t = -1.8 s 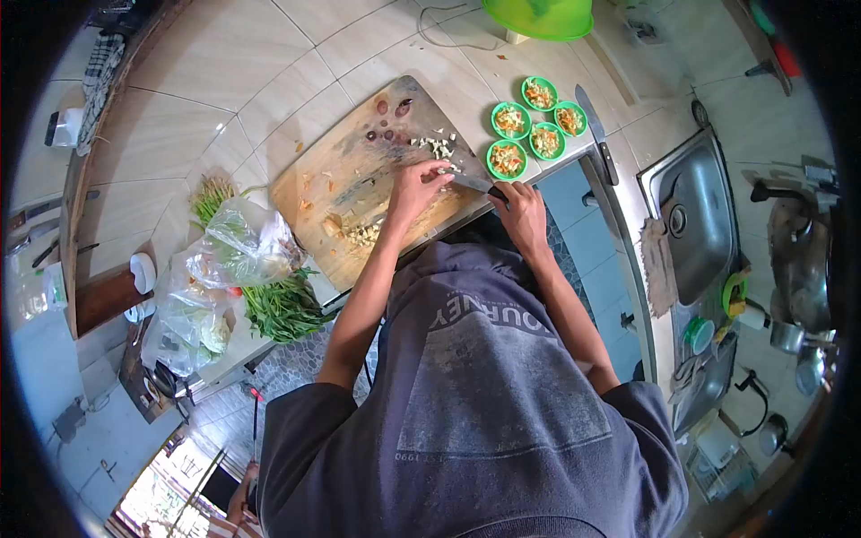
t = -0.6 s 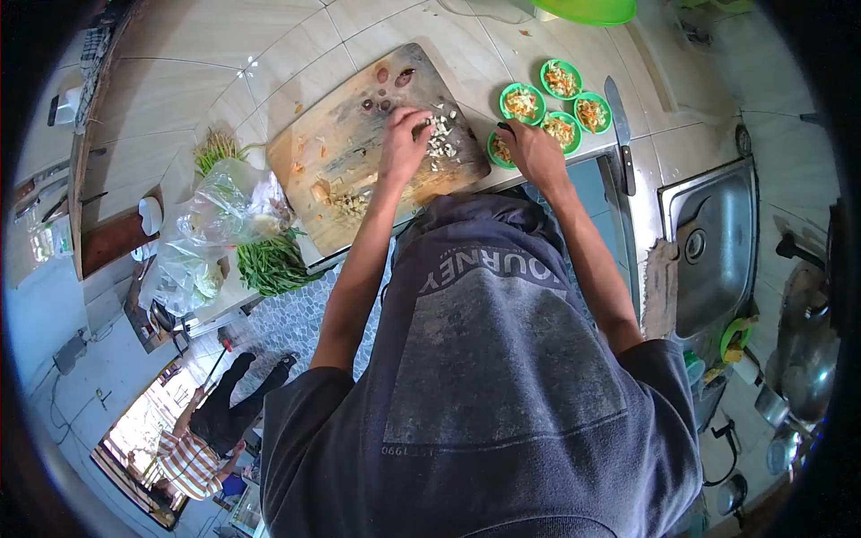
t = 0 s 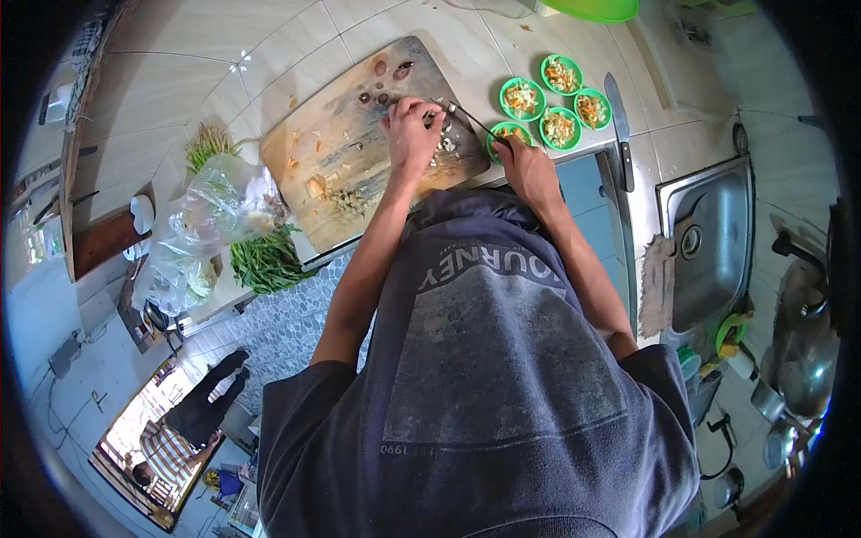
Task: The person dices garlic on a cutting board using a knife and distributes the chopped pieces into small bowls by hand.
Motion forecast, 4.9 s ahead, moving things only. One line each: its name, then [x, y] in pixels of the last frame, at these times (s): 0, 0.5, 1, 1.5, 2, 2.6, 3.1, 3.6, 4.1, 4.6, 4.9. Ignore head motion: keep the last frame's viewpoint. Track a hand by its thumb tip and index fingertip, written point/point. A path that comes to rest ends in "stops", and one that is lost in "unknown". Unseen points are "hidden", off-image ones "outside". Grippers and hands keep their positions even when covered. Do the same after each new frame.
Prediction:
small black-handled knife: [486, 129] [483, 131] [450, 171] [431, 187] [428, 180] [428, 179] [428, 176] [430, 176] [429, 177] [434, 178] [450, 169]
left hand: [445, 117]/[437, 111] [431, 108]/[425, 104] [409, 163]/[408, 152] [405, 166]/[400, 159] [403, 164]/[401, 161] [404, 163]/[399, 158] [404, 157]/[401, 155] [404, 156]/[401, 153] [406, 156]/[402, 150] [406, 156]/[404, 152] [410, 150]/[409, 145]
right hand: [498, 145]/[508, 147] [497, 152]/[507, 151] [457, 193]/[468, 195] [441, 202]/[452, 196] [437, 201]/[449, 198] [440, 198]/[453, 196] [438, 197]/[452, 196] [439, 196]/[455, 194] [438, 197]/[454, 197] [443, 202]/[460, 202] [456, 192]/[471, 194]

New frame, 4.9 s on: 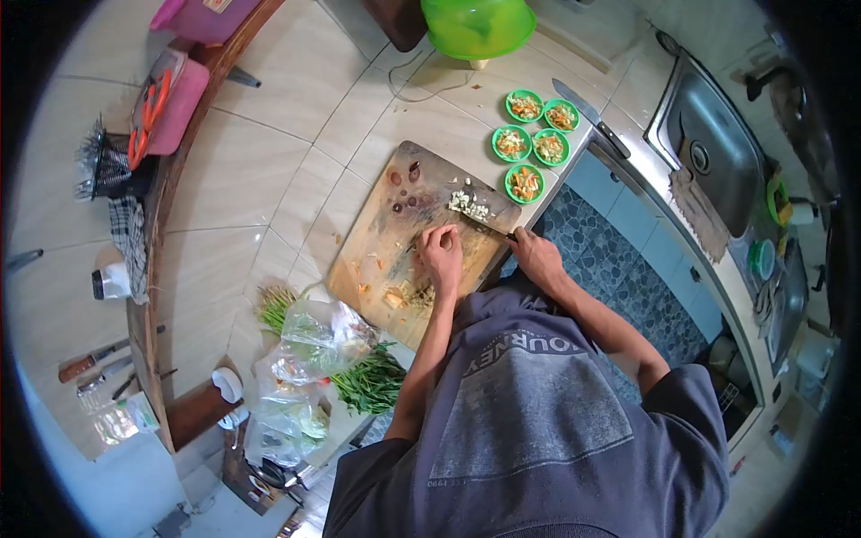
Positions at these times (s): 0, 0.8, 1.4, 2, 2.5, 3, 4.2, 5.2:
small black-handled knife: [492, 229] [502, 228] [495, 227] [499, 227] [499, 230] [501, 235] [485, 251] [486, 252]
left hand: [455, 230]/[451, 227] [453, 212]/[447, 200] [447, 208]/[446, 196] [464, 213]/[460, 207] [471, 221]/[469, 213] [468, 243]/[461, 231] [461, 249]/[457, 247] [461, 248]/[458, 244]
right hand: [507, 244]/[519, 239] [520, 242]/[527, 232] [515, 240]/[518, 227] [519, 240]/[521, 227] [519, 242]/[520, 229] [518, 251]/[526, 248] [501, 263]/[509, 256] [500, 269]/[514, 266]

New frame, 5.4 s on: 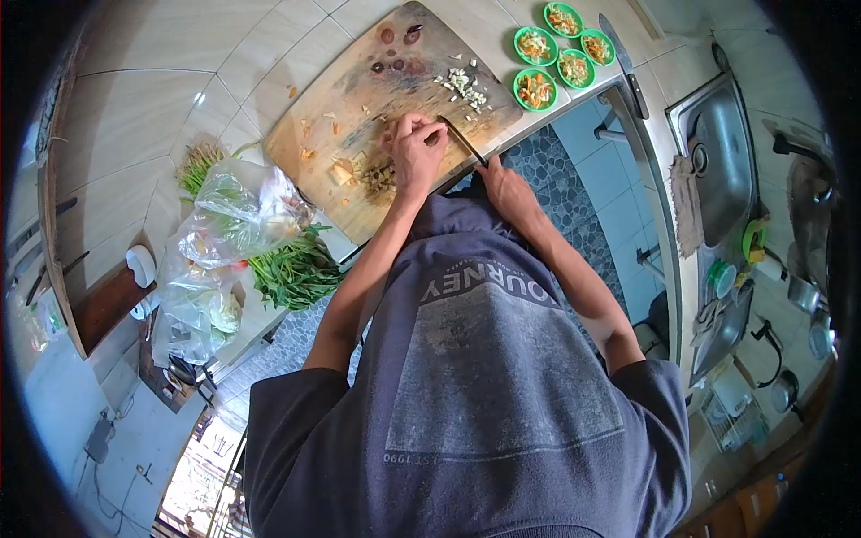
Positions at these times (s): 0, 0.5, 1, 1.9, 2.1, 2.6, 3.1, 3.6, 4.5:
small black-handled knife: [470, 147] [471, 149] [495, 136] [496, 141] [488, 146] [505, 121] [507, 134] [504, 130] [485, 141]
left hand: [444, 131]/[441, 127] [442, 128]/[437, 124] [452, 92]/[458, 83] [477, 54]/[475, 53] [448, 83]/[449, 77] [467, 90]/[468, 80] [463, 93]/[460, 84] [467, 80]/[465, 73] [431, 131]/[431, 122]
right hand: [480, 169]/[495, 171] [489, 169]/[503, 168] [516, 156]/[525, 147] [513, 161]/[519, 150] [504, 162]/[510, 152] [525, 140]/[532, 132] [523, 152]/[529, 141] [520, 148]/[526, 138] [507, 159]/[512, 147]

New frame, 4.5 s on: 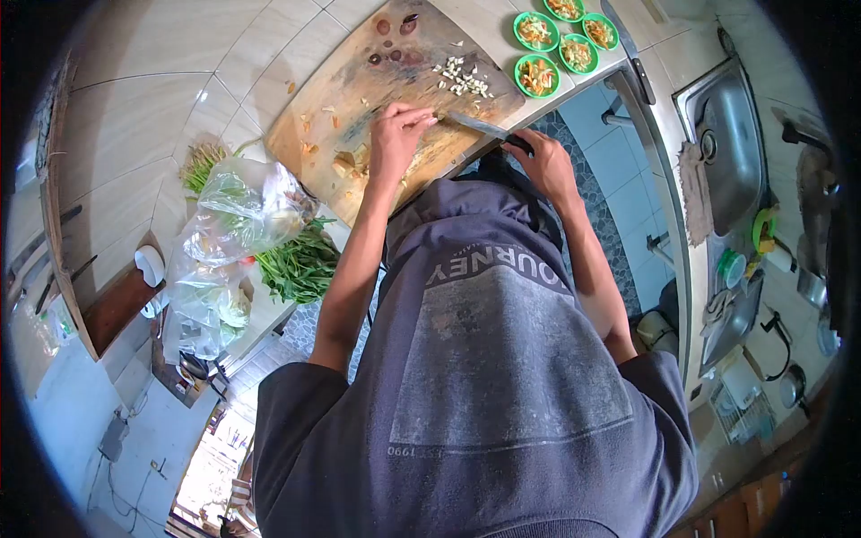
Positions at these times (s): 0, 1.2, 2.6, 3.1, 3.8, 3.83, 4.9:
small black-handled knife: [487, 129] [466, 139] [460, 145] [459, 144] [463, 143] [461, 143] [516, 106]
left hand: [431, 121]/[431, 112] [443, 136]/[437, 134] [434, 145]/[422, 126] [438, 148]/[426, 126] [448, 146]/[438, 121] [451, 146]/[441, 121] [446, 114]/[441, 107]
right hand: [509, 147]/[514, 135] [485, 160]/[499, 153] [485, 164]/[501, 159] [482, 159]/[498, 157] [484, 160]/[497, 153] [486, 161]/[499, 154] [546, 125]/[547, 115]

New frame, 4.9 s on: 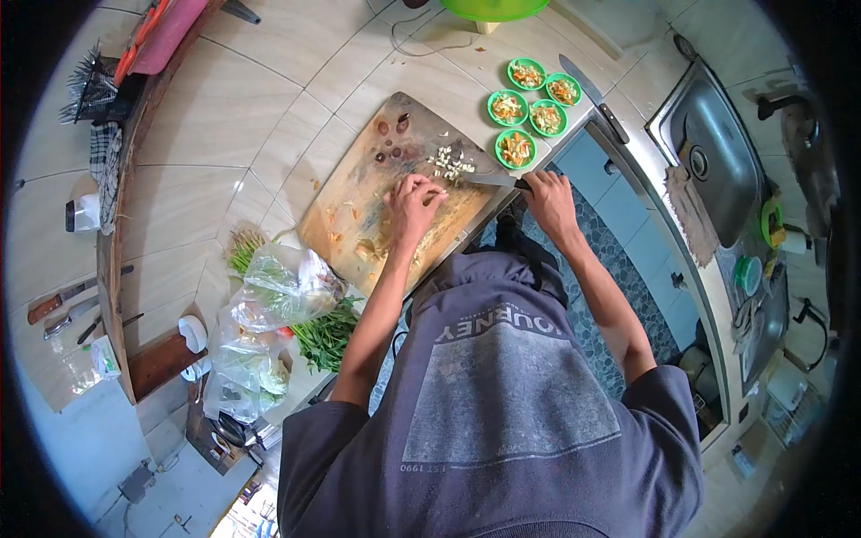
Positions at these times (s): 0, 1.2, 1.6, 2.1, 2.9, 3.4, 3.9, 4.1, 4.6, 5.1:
small black-handled knife: [499, 180] [467, 211] [468, 213] [487, 190] [485, 194] [476, 203] [469, 212] stops
left hand: [443, 198]/[438, 193] [436, 206]/[434, 202] [439, 206]/[436, 206] [438, 185]/[438, 179] [439, 156]/[434, 152] [437, 207]/[436, 200] [437, 209]/[427, 203] stops
right hand: [527, 192]/[526, 182] [481, 226]/[496, 226] [486, 229]/[501, 227] [500, 205]/[512, 205] [502, 212]/[509, 207] [494, 216]/[503, 212] [484, 224]/[495, 222] [481, 226]/[493, 224] [478, 226]/[492, 224] [487, 227]/[503, 228]

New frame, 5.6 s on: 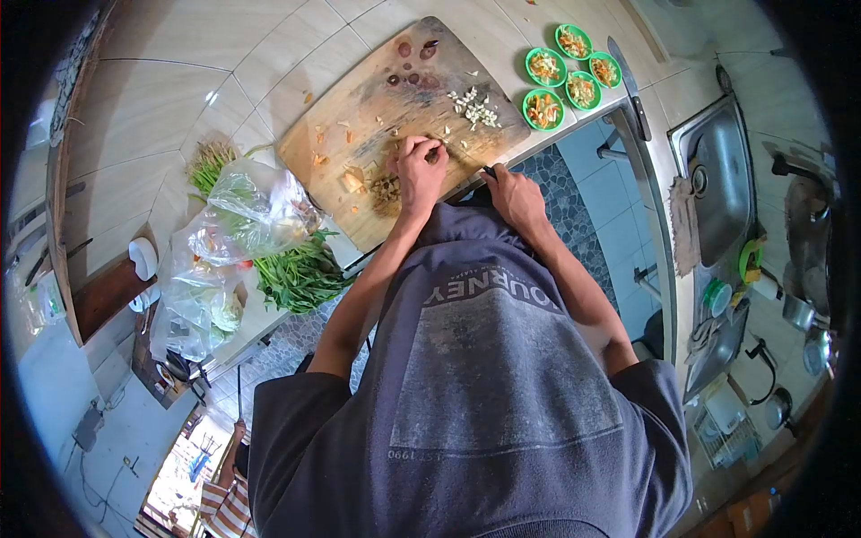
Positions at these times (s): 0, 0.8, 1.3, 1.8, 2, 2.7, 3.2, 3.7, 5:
small black-handled knife: [470, 160] [480, 148] [503, 144] [511, 145] [512, 147] [514, 147] [521, 145] [493, 154] [474, 157]
left hand: [443, 149]/[439, 146] [445, 142]/[443, 138] [471, 120]/[468, 108] [463, 119]/[467, 110] [460, 127]/[460, 116] [492, 135]/[488, 122] [492, 101]/[489, 95] [455, 146]/[449, 139] [452, 145]/[448, 143]
right hand: [484, 177]/[499, 178] [497, 165]/[510, 166] [519, 167]/[532, 163] [526, 168]/[533, 161] [521, 171]/[528, 164] [531, 167]/[537, 154] [542, 171]/[548, 160] [505, 179]/[514, 182] [487, 181]/[500, 184]

